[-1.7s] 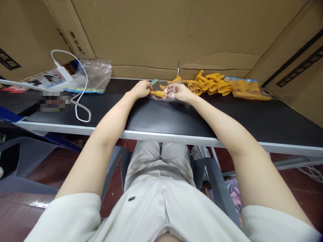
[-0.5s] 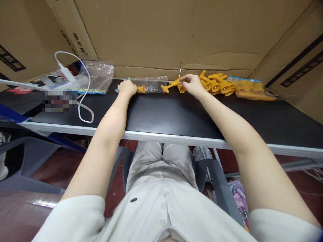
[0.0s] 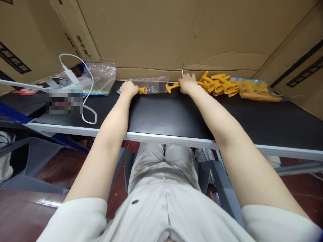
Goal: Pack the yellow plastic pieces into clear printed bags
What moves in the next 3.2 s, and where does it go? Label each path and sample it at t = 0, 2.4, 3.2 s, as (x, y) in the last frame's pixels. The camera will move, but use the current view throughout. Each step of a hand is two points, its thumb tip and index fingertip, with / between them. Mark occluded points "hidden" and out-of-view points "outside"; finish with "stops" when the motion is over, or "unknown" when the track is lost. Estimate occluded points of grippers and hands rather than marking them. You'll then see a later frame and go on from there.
clear printed plastic bag: (145, 86) (163, 95) (163, 95)
yellow plastic chicken foot: (141, 90) hidden (152, 97)
yellow plastic chicken foot: (175, 86) (161, 89) (161, 89)
right hand: (174, 88)/(175, 85) (167, 96)/(166, 89) (168, 98)/(163, 91)

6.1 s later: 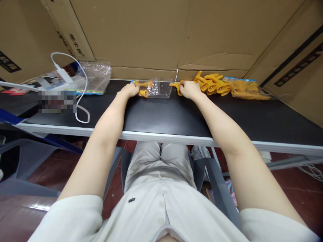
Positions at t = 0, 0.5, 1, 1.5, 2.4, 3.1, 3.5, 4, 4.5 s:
clear printed plastic bag: (152, 89) (152, 90) (152, 90) (153, 91) (154, 94) stops
yellow plastic chicken foot: (146, 85) (146, 84) (146, 84) (147, 85) (150, 87) (149, 90) (148, 90) stops
yellow plastic chicken foot: (179, 88) (176, 91) (169, 87) (168, 92) (171, 91) (166, 92) stops
right hand: (180, 87)/(179, 87) (176, 91)/(170, 87) (172, 93)/(167, 86) (172, 93)/(168, 88) (173, 93)/(175, 93) (168, 93)/(171, 92) (168, 94)/(170, 92) (170, 94)/(170, 93) (171, 95)/(170, 93)

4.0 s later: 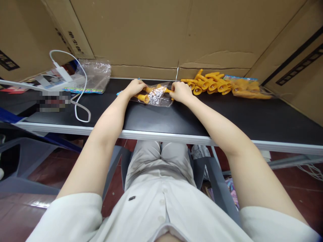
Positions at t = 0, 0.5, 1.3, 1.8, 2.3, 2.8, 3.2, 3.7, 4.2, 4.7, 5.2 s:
clear printed plastic bag: (154, 95) (154, 94) (157, 93) (160, 96) (160, 95) (161, 95) (160, 95) (160, 93) (161, 93) (161, 93) (158, 92)
yellow plastic chicken foot: (142, 97) (142, 97) (146, 97) (149, 100) (151, 98) (149, 97) (148, 96) (149, 95) stops
yellow plastic chicken foot: (166, 91) (165, 91) (158, 91) (157, 90) stops
left hand: (145, 87)/(148, 89) (139, 78)/(140, 81) (141, 77)/(144, 80) (146, 77)/(150, 81) (143, 76)/(148, 82) (144, 76)/(148, 82) (143, 76)/(147, 83) (145, 78)/(148, 83) (152, 87)/(154, 82) (152, 86)/(150, 83) (150, 86)/(149, 83)
right hand: (170, 93)/(171, 92) (172, 93)/(170, 92) (165, 94)/(160, 91) (158, 96)/(158, 92) (160, 94)/(158, 95) (154, 98)/(153, 100) (155, 96)/(153, 98) (153, 97)/(153, 98) (155, 96)/(155, 98) (158, 98)/(156, 98) (169, 94)/(167, 96)

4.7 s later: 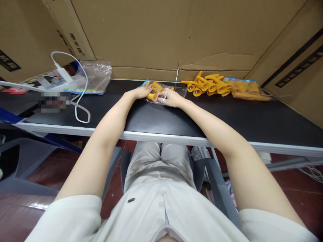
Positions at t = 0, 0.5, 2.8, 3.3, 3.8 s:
yellow plastic chicken foot: (191, 87) (191, 87) (183, 95) (173, 92) (164, 93)
right hand: (158, 99)/(156, 99) (169, 95)/(167, 97) (179, 100)/(182, 95) (173, 96)/(174, 94) (165, 96)/(165, 94)

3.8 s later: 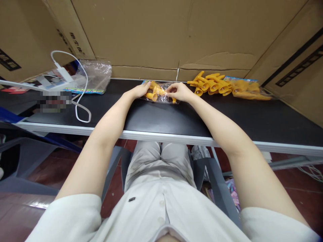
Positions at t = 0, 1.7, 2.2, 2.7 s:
yellow plastic chicken foot: (164, 93) (155, 94) stops
right hand: (165, 96)/(166, 93) (160, 98)/(164, 95) (164, 96)/(163, 96) (192, 85)/(193, 80)

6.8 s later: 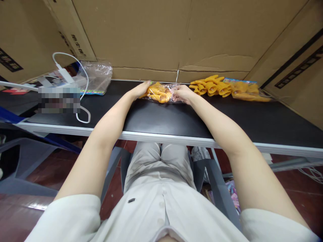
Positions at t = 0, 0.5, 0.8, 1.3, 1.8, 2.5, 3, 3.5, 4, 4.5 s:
clear printed plastic bag: (163, 93) (162, 93) (162, 93) (162, 93) (162, 93) (161, 92) (153, 94) (157, 98) (163, 100) (162, 101)
left hand: (153, 78)/(155, 81) (152, 83)/(153, 81) (151, 84)/(152, 82) (150, 83)/(155, 84) (153, 81)/(155, 83) (148, 84)/(149, 82) unknown
right hand: (165, 92)/(170, 93) (165, 93)/(170, 94) (167, 94)/(169, 93) (169, 92)/(170, 91) (168, 91)/(172, 91) (169, 85)/(170, 86) (174, 90)/(175, 90) (177, 87)/(180, 86) (174, 93)/(178, 88) (176, 90)/(177, 87)

